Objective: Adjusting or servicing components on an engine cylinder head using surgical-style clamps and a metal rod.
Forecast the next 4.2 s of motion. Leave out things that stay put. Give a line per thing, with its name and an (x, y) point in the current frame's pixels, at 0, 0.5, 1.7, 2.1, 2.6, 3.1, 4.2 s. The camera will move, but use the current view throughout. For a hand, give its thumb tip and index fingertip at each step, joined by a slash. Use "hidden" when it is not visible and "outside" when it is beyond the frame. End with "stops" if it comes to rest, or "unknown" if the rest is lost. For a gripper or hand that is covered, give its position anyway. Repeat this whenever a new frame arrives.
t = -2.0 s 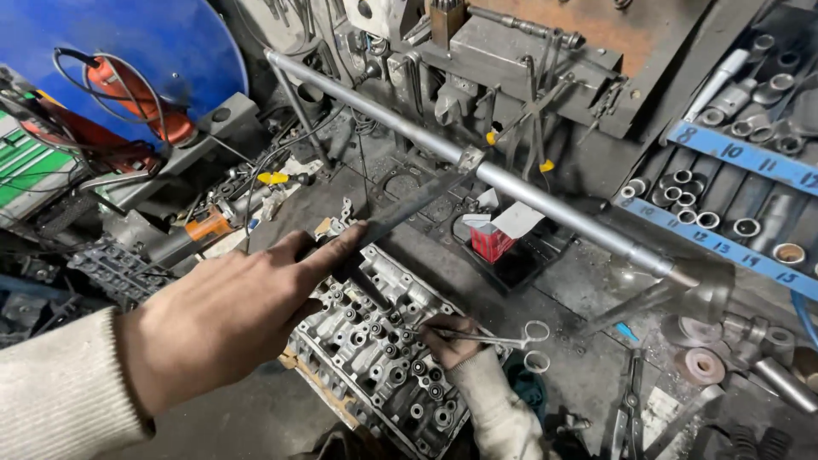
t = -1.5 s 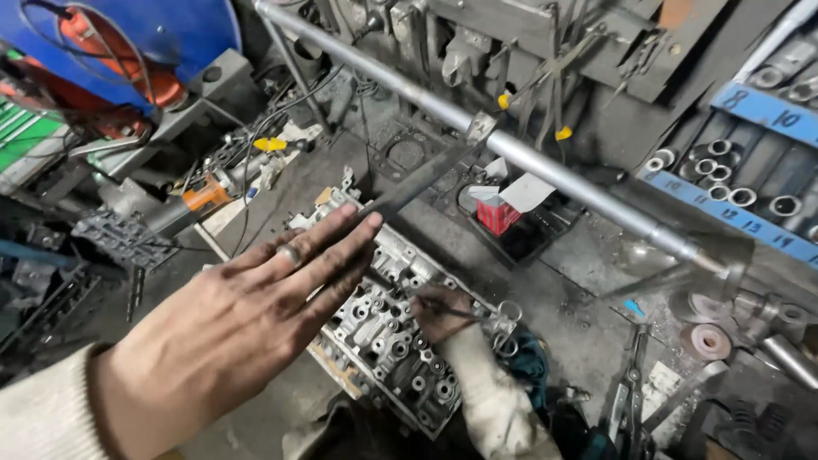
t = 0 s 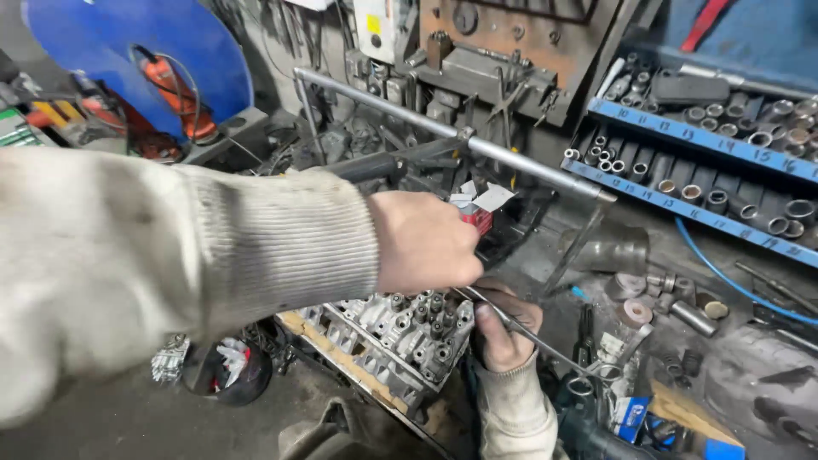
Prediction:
steel surgical clamp with ring handles: (534, 339) (386, 431) (239, 325) (257, 335) (360, 343) (505, 261) (449, 199)
long metal valve spring compressor lever: (364, 167) (364, 167) (364, 167) (364, 167) (364, 167) (359, 194) (336, 127)
left hand: (441, 270)/(443, 263) outside (304, 256)/(305, 250) (300, 264)/(299, 258) (269, 239)/(283, 215) (418, 169)/(403, 142) (361, 112)/(341, 113)
right hand: (481, 308)/(474, 294) (348, 451)/(320, 447) (231, 291)/(242, 285) (254, 293)/(265, 288) (348, 286)/(360, 281) (502, 209)/(505, 192) (442, 166)/(443, 142)

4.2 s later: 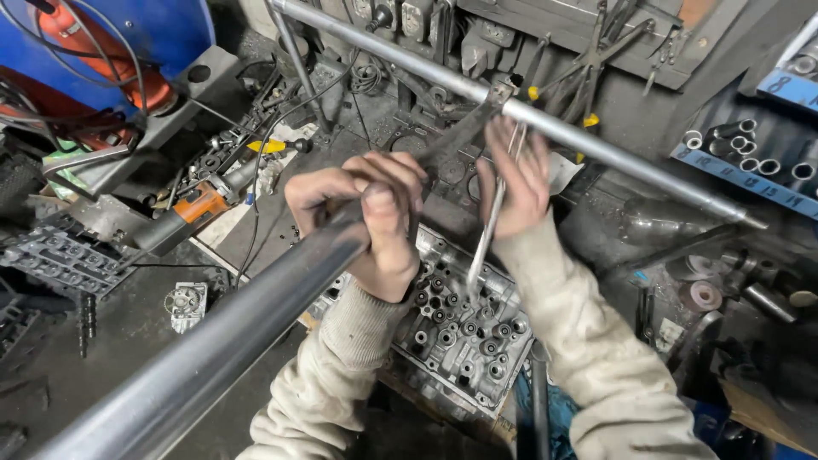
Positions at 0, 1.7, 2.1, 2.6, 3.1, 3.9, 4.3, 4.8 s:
steel surgical clamp with ring handles: (493, 215) (473, 281) (467, 291) (469, 283) (453, 288) (500, 276) (498, 213) (354, 182)
long metal valve spring compressor lever: (348, 233) (305, 200) (354, 221) (358, 232) (358, 243) (356, 212) (390, 199) (365, 219)
left hand: (387, 193)/(350, 183) (190, 380)/(197, 275) (359, 256)/(341, 163) (351, 274)/(367, 181) (353, 286)/(373, 188) (341, 251)/(384, 164) (380, 210)/(412, 149) (329, 249)/(391, 173)
right hand: (481, 165)/(486, 135) (416, 280)/(410, 272) (421, 278)/(417, 266) (420, 277)/(419, 270) (413, 282)/(417, 278) (437, 277)/(436, 269) (440, 244)/(435, 240) (376, 250)/(365, 240)

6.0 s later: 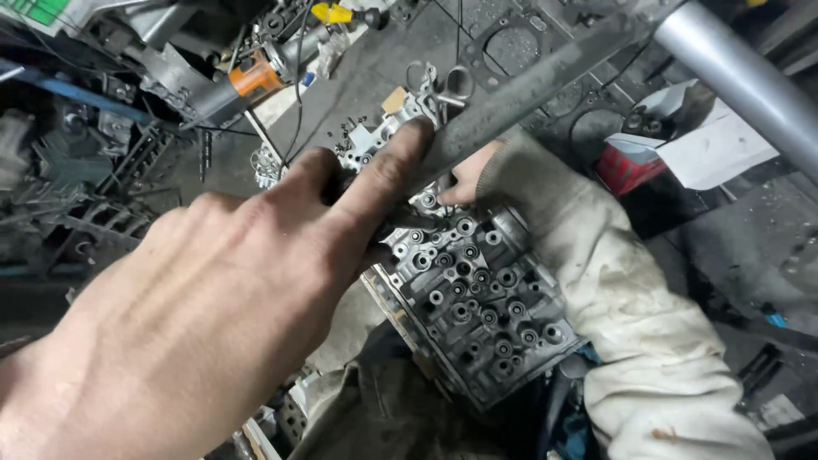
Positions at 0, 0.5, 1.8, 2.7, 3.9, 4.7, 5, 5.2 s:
steel surgical clamp with ring handles: (444, 112) hidden outside (336, 338) (318, 266) (638, 407) (671, 198) (665, 130)
long metal valve spring compressor lever: (377, 185) (378, 189) (217, 272) (217, 272) (217, 272) (264, 312) (346, 281) (340, 290)
left hand: (299, 242)/(394, 117) (287, 259)/(406, 119) (456, 431)/(456, 419) (158, 415)/(157, 390) (360, 133)/(373, 124) (384, 320)/(358, 171) (492, 229)/(490, 202) (488, 224)/(475, 215)
right hand: (438, 215)/(432, 192) (418, 193)/(409, 161) outside/(535, 404) (307, 327)/(301, 291) (320, 230)/(336, 217) (620, 321)/(636, 300) (679, 122)/(766, 62) (662, 85)/(704, 18)

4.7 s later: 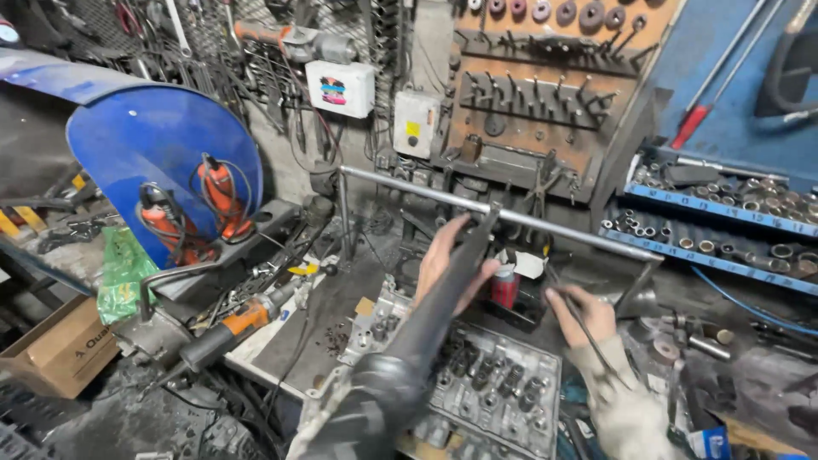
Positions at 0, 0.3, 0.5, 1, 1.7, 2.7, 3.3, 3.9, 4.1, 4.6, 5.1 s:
steel surgical clamp with ring handles: (585, 332) (527, 263) (508, 246) (499, 246) hidden (501, 329) (497, 347) (495, 345) (501, 341) (501, 345) (506, 365)
long metal valve spring compressor lever: (447, 291) (476, 261) (478, 260) (475, 232) (466, 226) (484, 230) (441, 249) (436, 251) (431, 258) (475, 230) (467, 247)
left hand: (495, 264)/(468, 222) (504, 232)/(498, 229) (502, 231)/(495, 237) (491, 214)/(486, 234) (480, 223)/(475, 242) (487, 304)/(476, 262) (471, 259)/(432, 241) (420, 260)/(435, 231) (407, 271)/(424, 243) (466, 273)/(488, 241) (480, 305)/(481, 265)
right hand: (550, 298)/(547, 292) (511, 239)/(519, 216) (497, 235)/(497, 212) (490, 229)/(489, 205) (435, 340)/(427, 321) (465, 325)/(462, 334) (457, 336)/(454, 335) (456, 340)/(454, 342) (458, 339)/(456, 344) (473, 322)/(466, 323) (458, 346)/(455, 346)

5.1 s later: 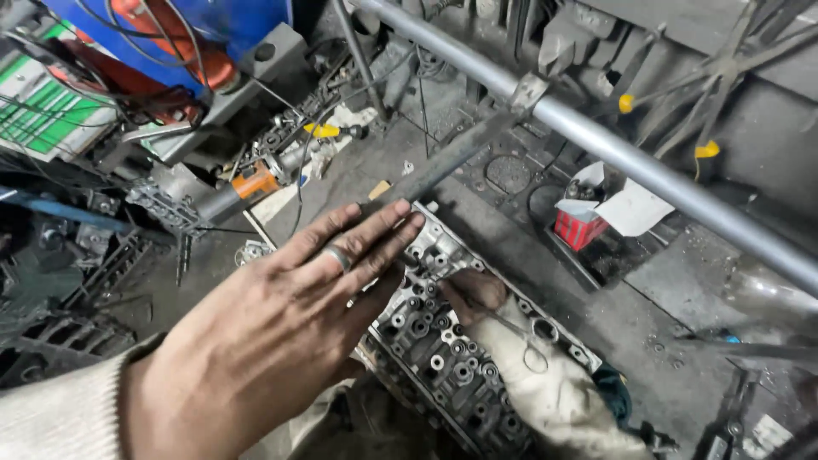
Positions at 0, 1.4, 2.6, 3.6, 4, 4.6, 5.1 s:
steel surgical clamp with ring handles: (501, 319) outside (240, 326) (344, 299) (396, 329) (434, 404) (531, 396)
long metal valve spring compressor lever: (351, 224) (208, 329) stops
left hand: (354, 329)/(396, 248) outside (225, 253)/(239, 247) (344, 214)/(343, 210) (319, 230)/(330, 210) (363, 233)/(374, 214) (367, 246)/(370, 226)
right hand: (446, 275)/(445, 273) outside (202, 275)/(217, 270) (337, 250)/(355, 247) (372, 278)/(373, 265) (419, 348)/(426, 334) (510, 319)/(515, 304)

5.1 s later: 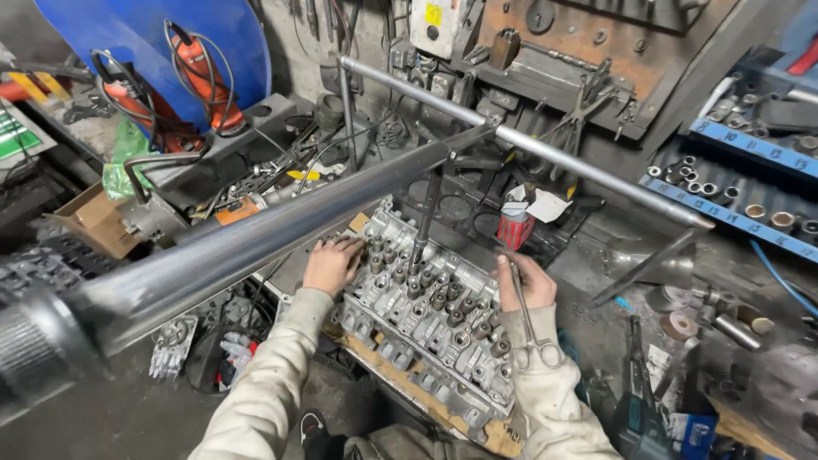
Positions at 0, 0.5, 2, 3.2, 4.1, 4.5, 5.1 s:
steel surgical clamp with ring handles: (525, 313) (518, 177) (473, 158) hidden (457, 277) (458, 266) (448, 277)
long metal valve spring compressor lever: (396, 172) (432, 156) (396, 111) (378, 135) (367, 127) (380, 121) (406, 84)
left hand: (361, 258)/(361, 243) (438, 219)/(406, 162) (393, 137)/(353, 112) (385, 166)/(369, 166) (372, 160)/(359, 122) (363, 163)/(383, 118) (418, 195)/(415, 136)
right hand: (502, 259)/(502, 252) (499, 151)/(514, 127) (458, 142)/(464, 120) (400, 252)/(407, 239) (418, 254)/(420, 253) (414, 245)/(414, 251) (409, 251)/(411, 251)

